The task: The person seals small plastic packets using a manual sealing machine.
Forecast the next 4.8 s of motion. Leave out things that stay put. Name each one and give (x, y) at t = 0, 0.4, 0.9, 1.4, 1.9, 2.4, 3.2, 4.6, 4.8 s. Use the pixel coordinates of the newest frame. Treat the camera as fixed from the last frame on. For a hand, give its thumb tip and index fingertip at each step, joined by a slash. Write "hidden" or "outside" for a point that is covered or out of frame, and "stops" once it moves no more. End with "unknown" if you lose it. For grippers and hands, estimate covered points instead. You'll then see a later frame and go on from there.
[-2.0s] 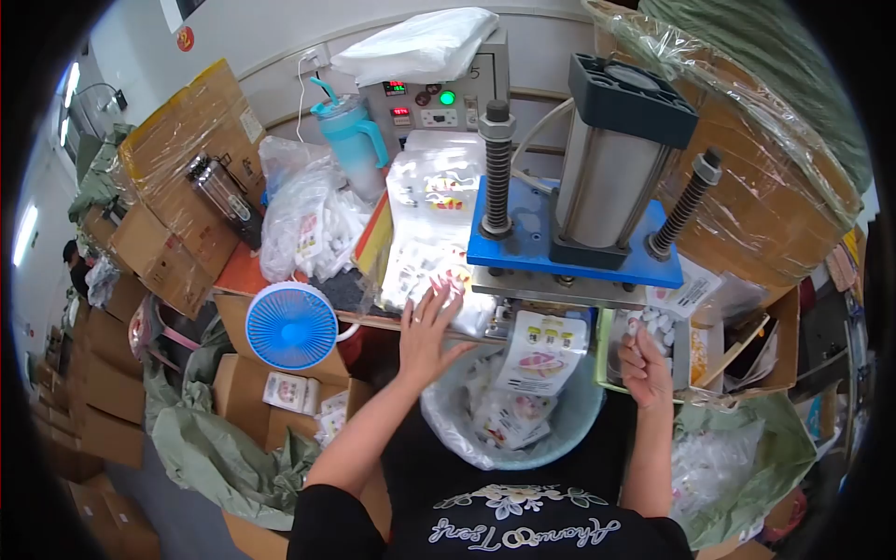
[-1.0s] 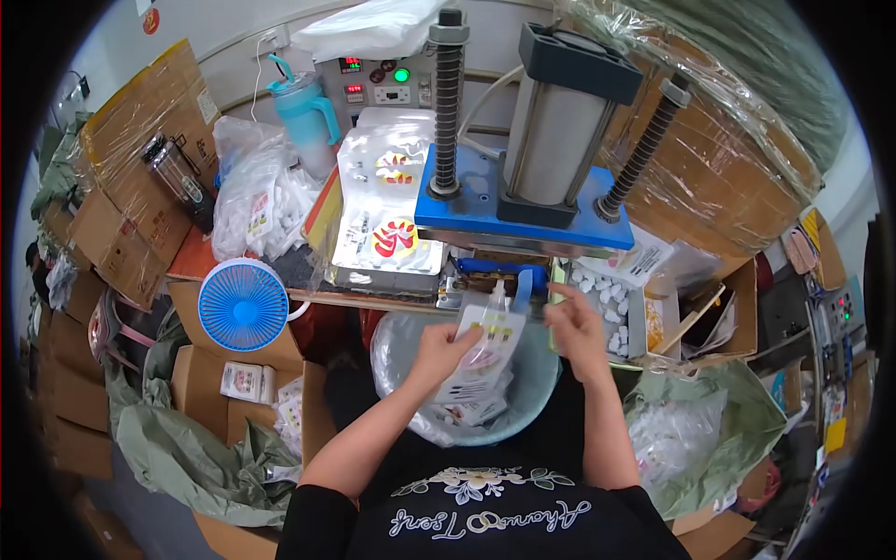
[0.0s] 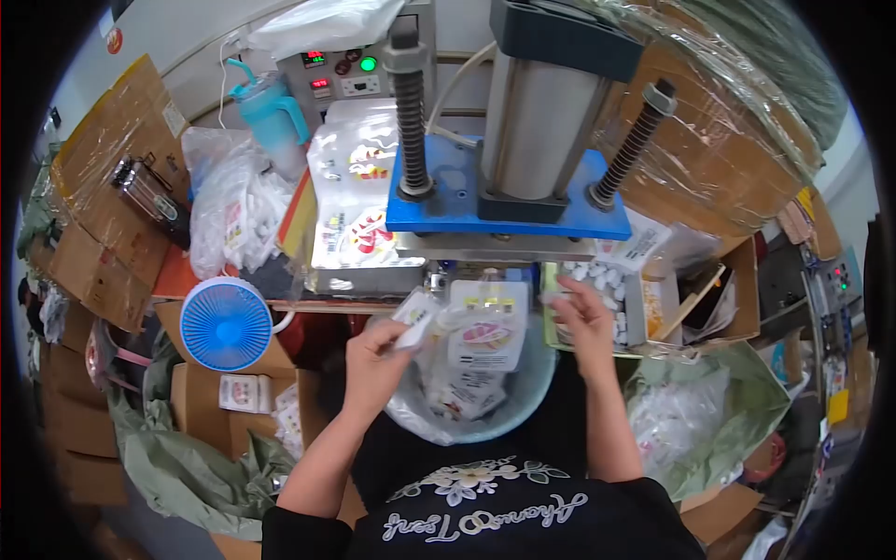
printed plastic pouch: (417, 315) (464, 378) (491, 337) (484, 319) (484, 319) hidden hidden hidden hidden
printed plastic pouch: (357, 238) (357, 238) (357, 238) (361, 251) (449, 344) (478, 341) (487, 318) hidden hidden
printed plastic pouch: hidden hidden hidden hidden (364, 236) (364, 236) (364, 282) (482, 326) (471, 365)
white plastic spout: hidden hidden hidden (576, 304) (501, 322) (488, 277) hidden hidden hidden
left hand: (420, 341)/(417, 337) (453, 377)/(449, 379) (480, 299)/(485, 311) (398, 311)/(383, 274) (457, 365)/(454, 362) (471, 326)/(472, 333) (383, 311)/(369, 282) (457, 293)/(457, 303) (376, 198)/(366, 183)
right hand: (557, 303)/(556, 284) (497, 370)/(488, 353) (596, 306)/(605, 287) (573, 305)/(571, 295) (507, 328)/(504, 312) (568, 301)/(572, 274) (583, 296)/(589, 281) (567, 292)/(568, 276) (573, 283)/(571, 277)

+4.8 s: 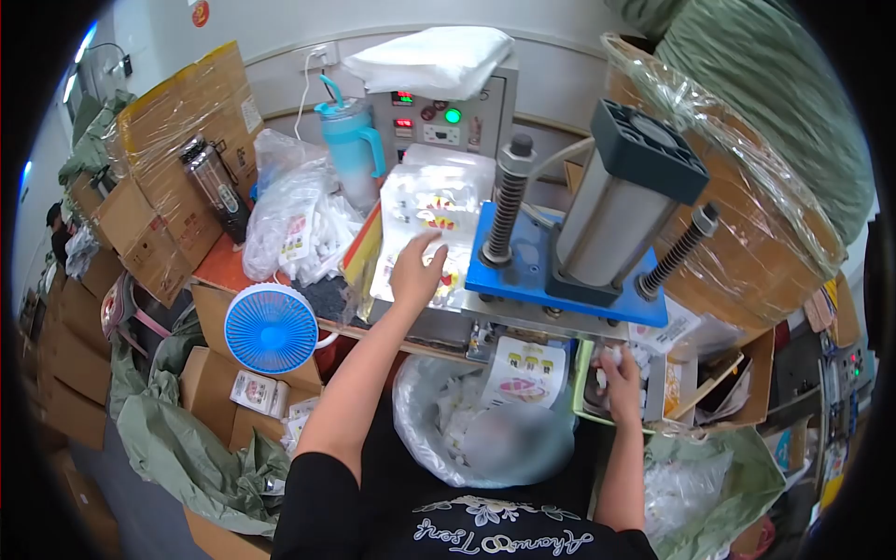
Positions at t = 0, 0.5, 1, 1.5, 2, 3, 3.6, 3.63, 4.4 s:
printed plastic pouch: hidden (430, 300) (420, 311) (367, 281) (415, 302) (413, 298) (415, 299) (415, 299) (415, 332)
left hand: (445, 250)/(437, 232) (443, 280)/(433, 251) (424, 339)/(436, 325) (367, 289)/(369, 280) (427, 339)/(432, 315) (429, 340)/(431, 314) (428, 340)/(431, 315) (429, 340)/(431, 315) (422, 350)/(418, 337)
right hand: (606, 358)/(604, 352) (631, 353)/(623, 343) (632, 365)/(626, 355) (616, 373)/(614, 364) (612, 366)/(610, 358) (602, 376)/(605, 366) stops

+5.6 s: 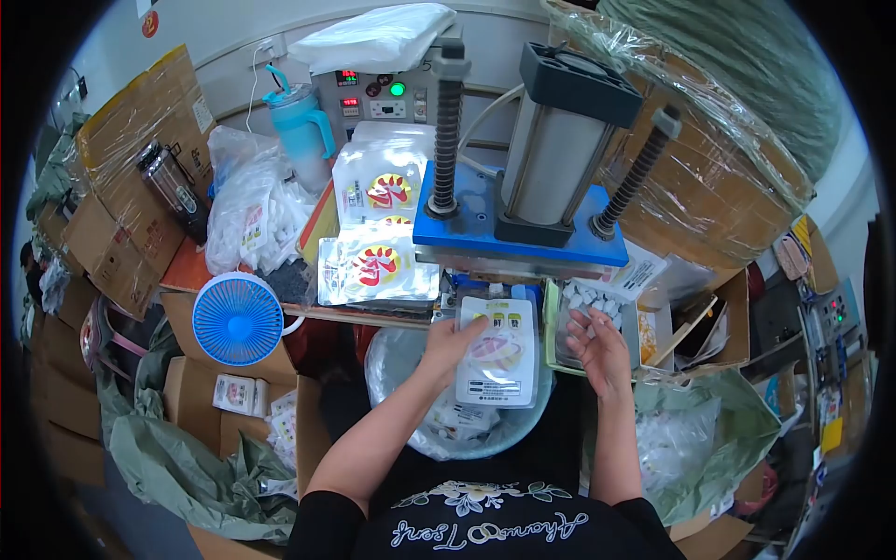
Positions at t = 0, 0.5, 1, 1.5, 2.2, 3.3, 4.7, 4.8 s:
printed plastic pouch: (375, 266) (378, 278) (433, 355) (482, 384) (481, 392) (491, 341) hidden hidden
printed plastic pouch: hidden hidden (387, 267) (387, 267) (387, 267) (386, 281) (503, 340) (502, 344)
white plastic spout: hidden (583, 313) (535, 335) (502, 348) hidden hidden hidden hidden
left hand: (486, 319)/(489, 326) (407, 328)/(392, 290) (450, 371)/(448, 371) (464, 384)/(463, 385) (469, 387)/(467, 390) (378, 315)/(381, 310) (464, 308)/(463, 313) (428, 288)/(410, 265)
right hand: (599, 318)/(590, 309) (592, 318)/(583, 311) (534, 338)/(534, 325) (511, 346)/(511, 341) (504, 363)/(503, 337) (582, 336)/(583, 325) (579, 310)/(579, 292) (572, 313)/(572, 293)

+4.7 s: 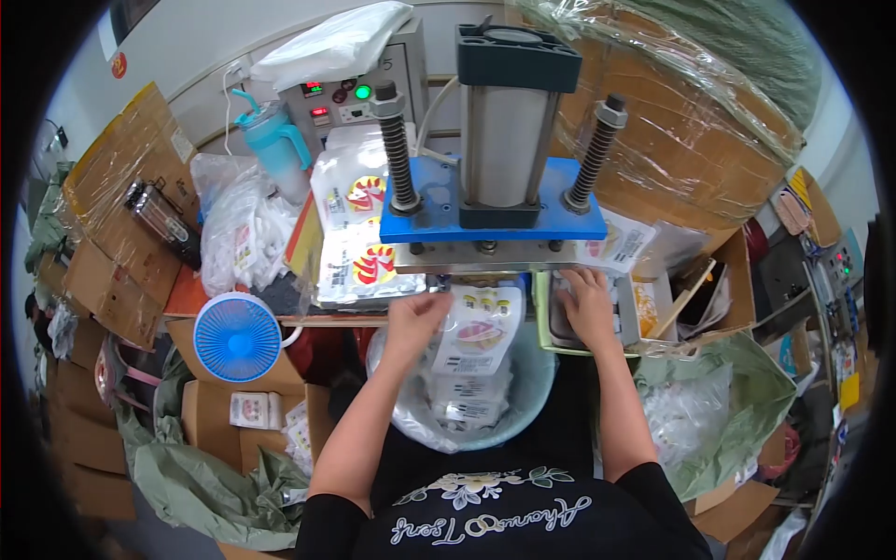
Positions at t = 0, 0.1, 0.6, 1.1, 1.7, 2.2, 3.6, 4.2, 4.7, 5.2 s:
printed plastic pouch: (364, 266) (364, 266) (353, 271) (470, 356) (476, 344) (478, 326) hidden hidden hidden hidden
printed plastic pouch: hidden hidden hidden (364, 259) (364, 259) (364, 259) (477, 376) (487, 340) (483, 329) hidden
printed plastic pouch: hidden hidden hidden hidden hidden hidden (364, 255) (364, 255) (367, 287) (466, 356)
white plastic spout: hidden hidden hidden (553, 306) (484, 285) hidden hidden hidden hidden hidden
white plastic spout: hidden hidden hidden hidden hidden hidden hidden hidden (590, 276) (502, 321)
left hand: (449, 300)/(449, 305) (411, 284)/(391, 263) (368, 303)/(369, 294) (458, 362)/(456, 364) (470, 340)/(472, 346) (438, 297)/(435, 287) (465, 372)/(462, 377) (473, 311)/(476, 311) (390, 322)/(379, 293) (461, 362)/(454, 364)
right hand: (568, 288)/(567, 271) (563, 292)/(560, 272) (563, 331)/(563, 321) (546, 314)/(550, 301) (540, 300)/(543, 286) (562, 310)/(562, 300) (505, 352)/(499, 337) (592, 327)/(595, 312) (600, 272)/(594, 269) (508, 322)/(506, 304)

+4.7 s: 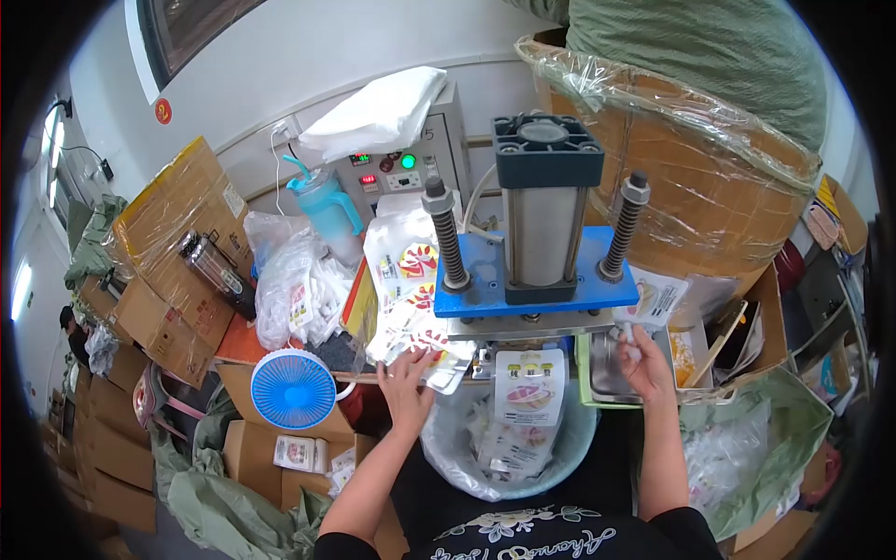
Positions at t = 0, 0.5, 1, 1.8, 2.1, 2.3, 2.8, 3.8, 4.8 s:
printed plastic pouch: (420, 350) (511, 414) (522, 407) (510, 438) (510, 438) (510, 438) hidden hidden hidden
printed plastic pouch: hidden (412, 310) (412, 310) (409, 321) (406, 348) (474, 385) (518, 438) (525, 394) (525, 394)
white plastic spout: (627, 333) (545, 382) (526, 347) hidden hidden hidden hidden hidden hidden
left hand: (441, 382)/(431, 356) (507, 419)/(500, 420) (520, 385)/(522, 387) (450, 342)/(432, 315) (425, 369)/(425, 363) (478, 401)/(476, 399) (509, 427)/(502, 433) (446, 374)/(453, 371) (409, 249)/(394, 231)
right hand: (637, 329)/(631, 326) (550, 383)/(548, 367) (582, 358)/(582, 338) (628, 341)/(615, 340) (619, 347)/(612, 349) (595, 358)/(592, 359) (536, 400)/(536, 386) (602, 364)/(606, 355) (603, 366)/(600, 354)

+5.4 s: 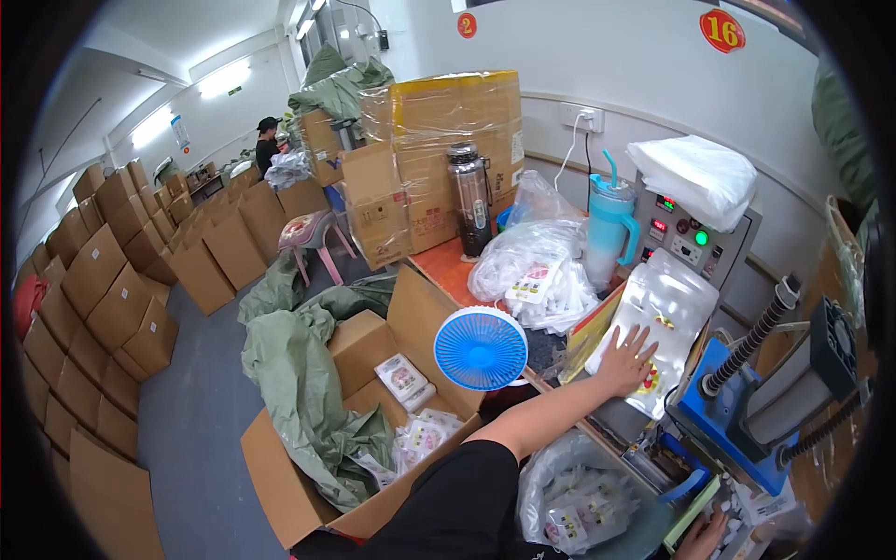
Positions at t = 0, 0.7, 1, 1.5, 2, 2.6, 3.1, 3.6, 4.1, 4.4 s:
printed plastic pouch: (637, 367) (619, 404) (622, 400) (618, 398) (633, 512) (625, 527) (651, 506) (656, 497) (656, 497) hidden
printed plastic pouch: hidden hidden hidden hidden (625, 382) (625, 382) (625, 382) (610, 397) (621, 513) (613, 524)
white plastic spout: hidden hidden hidden hidden hidden hidden hidden (723, 514) (667, 502) (660, 509)
left hand: (649, 366)/(655, 341) (610, 451)/(629, 417) (610, 432)/(627, 419) (617, 426)/(622, 418) (614, 511)/(616, 505) (619, 515)/(612, 519) (661, 473)/(656, 480) (596, 432)/(615, 422) (613, 508)/(611, 505) (616, 511)/(608, 512)
right hand: (704, 514)/(715, 506) (705, 521)/(712, 514) (705, 525)/(713, 514) (707, 523)/(715, 513) (704, 521)/(712, 511) (661, 523)/(673, 506) (727, 517)/(741, 503) (720, 517)/(731, 508) (666, 510)/(677, 497) (663, 517)/(671, 498)

